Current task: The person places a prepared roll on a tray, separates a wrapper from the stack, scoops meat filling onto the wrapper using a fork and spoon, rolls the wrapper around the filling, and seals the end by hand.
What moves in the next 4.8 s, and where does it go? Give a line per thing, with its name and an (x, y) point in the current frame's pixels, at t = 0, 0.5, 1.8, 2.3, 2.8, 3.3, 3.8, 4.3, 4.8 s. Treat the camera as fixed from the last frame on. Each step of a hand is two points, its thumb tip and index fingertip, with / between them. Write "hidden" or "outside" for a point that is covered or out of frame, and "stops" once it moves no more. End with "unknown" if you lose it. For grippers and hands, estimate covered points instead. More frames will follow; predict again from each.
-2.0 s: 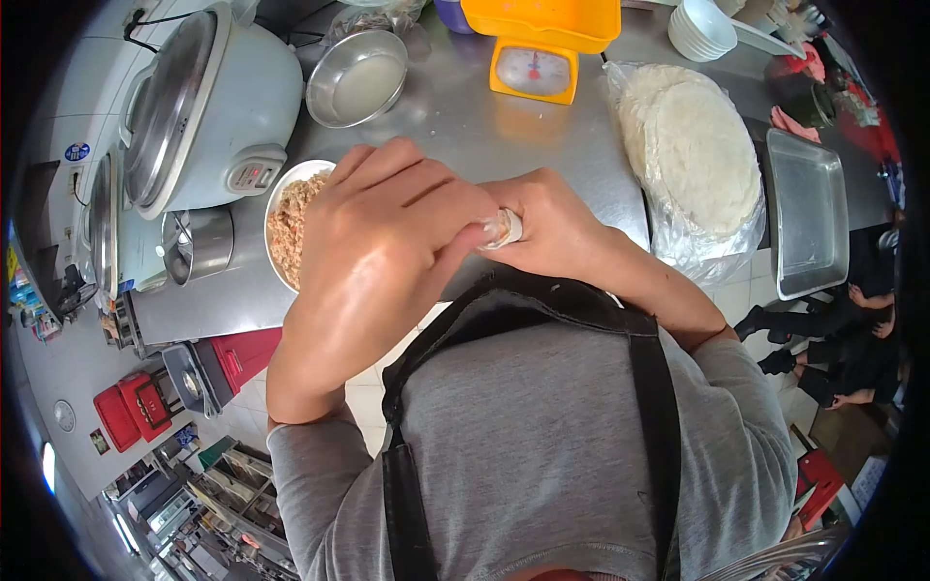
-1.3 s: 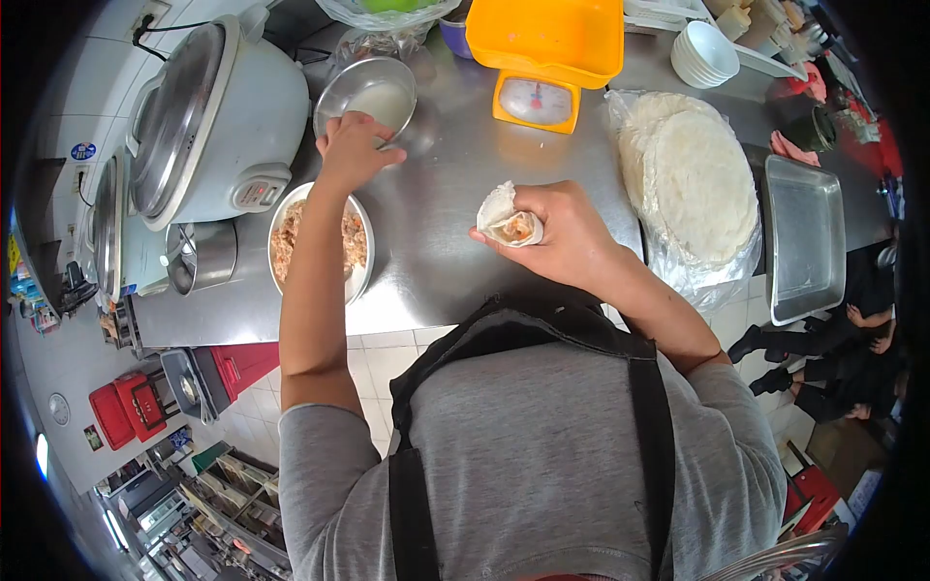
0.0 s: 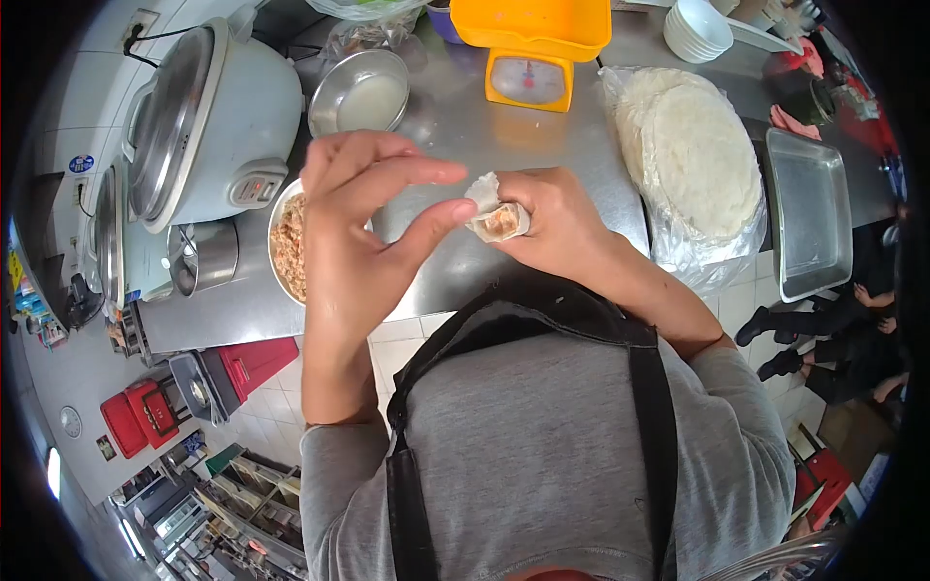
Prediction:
meat-filled spring roll: (498, 216) (507, 230) (486, 235) (492, 225) (494, 209) (485, 210) (490, 216) (492, 211) (491, 228)
left hand: (464, 212)/(454, 184) (486, 221)/(489, 209) (468, 268)/(454, 232) (484, 241)/(469, 229) (494, 238)/(502, 218) (490, 228)/(450, 194) (481, 231)/(458, 220) (471, 242)/(477, 235) (487, 258)/(472, 226)
right hand: (471, 229)/(481, 204) (472, 240)/(469, 213) (463, 263)/(455, 227) (463, 239)/(474, 212) (469, 234)/(465, 192) (444, 238)/(466, 206) (441, 239)/(458, 218) (450, 242)/(461, 222) (451, 260)/(454, 240)

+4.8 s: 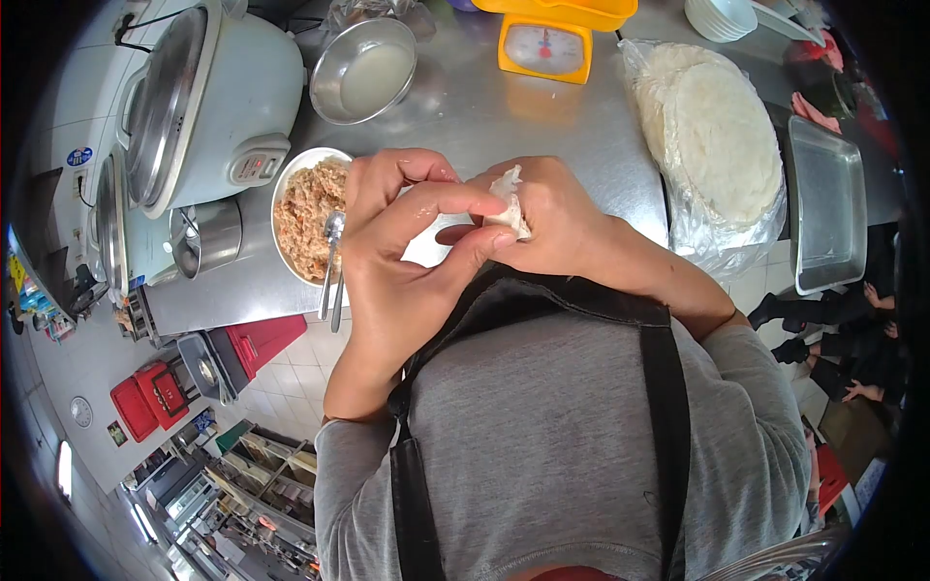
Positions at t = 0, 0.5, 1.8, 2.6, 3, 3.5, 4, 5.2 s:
meat-filled spring roll: (509, 206) (513, 210) (522, 241) (524, 251) (520, 235) (520, 226) (509, 202) (507, 210)
left hand: (504, 239)/(488, 205) (508, 238)/(497, 213) (497, 267)/(508, 239) (501, 266)/(512, 239) (503, 234)/(512, 209) (522, 243)/(525, 209) (515, 234)/(507, 212) (486, 244)/(499, 221)
right hand: (464, 240)/(467, 218) (474, 249)/(469, 218) (488, 255)/(470, 233) (484, 264)/(500, 239) (479, 255)/(482, 219) (488, 247)/(473, 200) (470, 234)/(467, 197) (461, 232)/(485, 212)

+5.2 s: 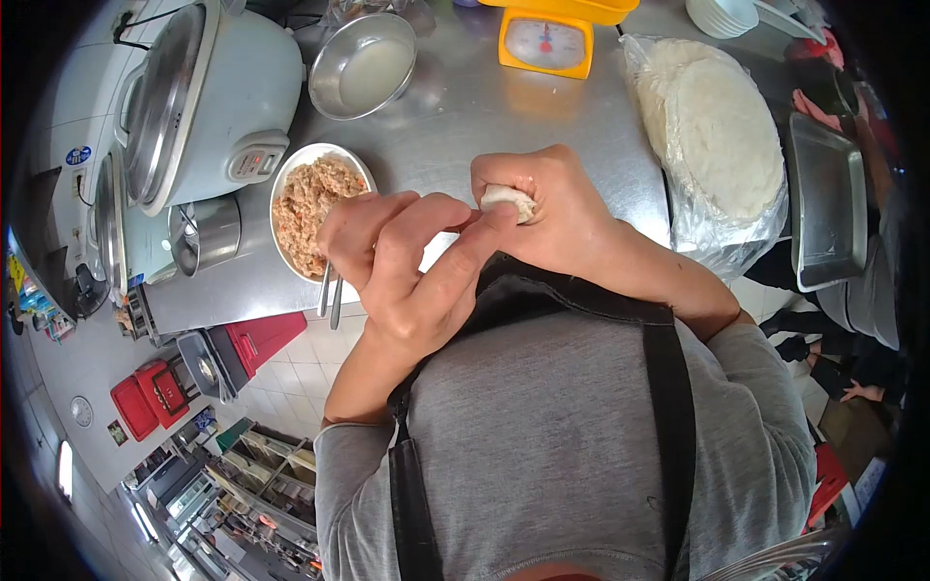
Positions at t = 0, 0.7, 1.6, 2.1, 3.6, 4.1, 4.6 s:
meat-filled spring roll: (509, 203) (520, 208) (523, 240) (517, 226) (530, 206) (597, 171) (519, 151)
left hand: (487, 238)/(500, 214) (499, 228)/(490, 206) (478, 246)/(515, 228) (465, 246)/(512, 222) (510, 238)/(522, 218) (568, 220)/(564, 167) (449, 125)/(475, 92)
right hand: (461, 226)/(486, 206) (465, 229)/(488, 202) (471, 251)/(472, 223) (472, 251)/(483, 229) (482, 236)/(492, 211) (514, 191)/(551, 181) (599, 163)/(541, 152)

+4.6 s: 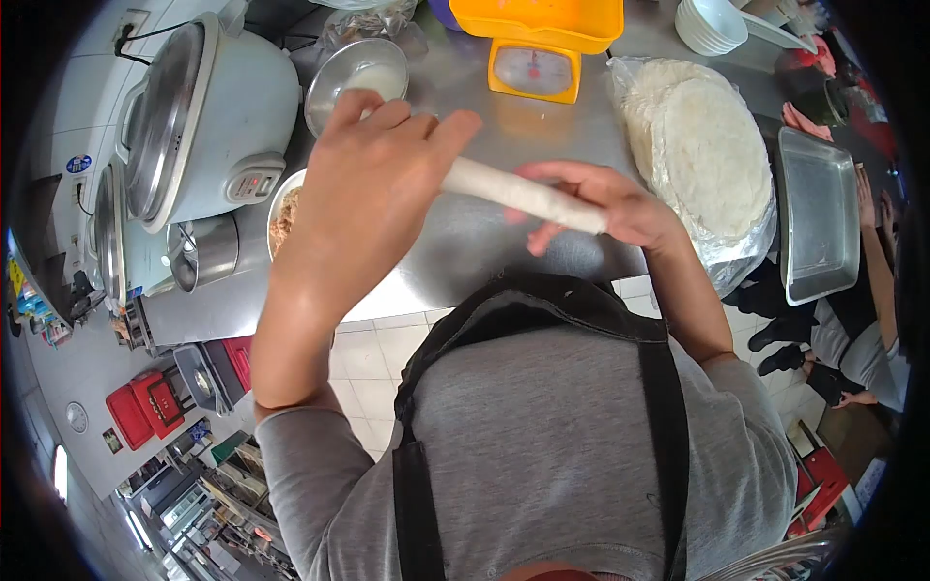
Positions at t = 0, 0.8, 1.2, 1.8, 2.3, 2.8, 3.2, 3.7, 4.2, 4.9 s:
meat-filled spring roll: (501, 187) (536, 237) (529, 233) (520, 202) (506, 216) (501, 233) (505, 232) (510, 214) (518, 200) (519, 225)
steel bowl of white paste: (357, 87) (357, 87) (357, 87) (359, 93) (365, 110) stops
left hand: (435, 164)/(459, 132) (518, 268)/(531, 237) (511, 263)/(507, 243) (404, 160)/(390, 130) (474, 232)/(478, 218) (478, 228)/(476, 213) (476, 227)/(490, 216) (490, 241)/(496, 223) (498, 246)/(516, 220) (499, 234)/(489, 219)
right hand: (578, 198)/(524, 185) (473, 272)/(491, 244) (469, 265)/(490, 242) (454, 235)/(498, 219) (451, 248)/(478, 227) (448, 261)/(448, 226) (450, 264)/(460, 231) (456, 246)/(469, 221) (466, 231)/(509, 220) (465, 248)/(483, 232)

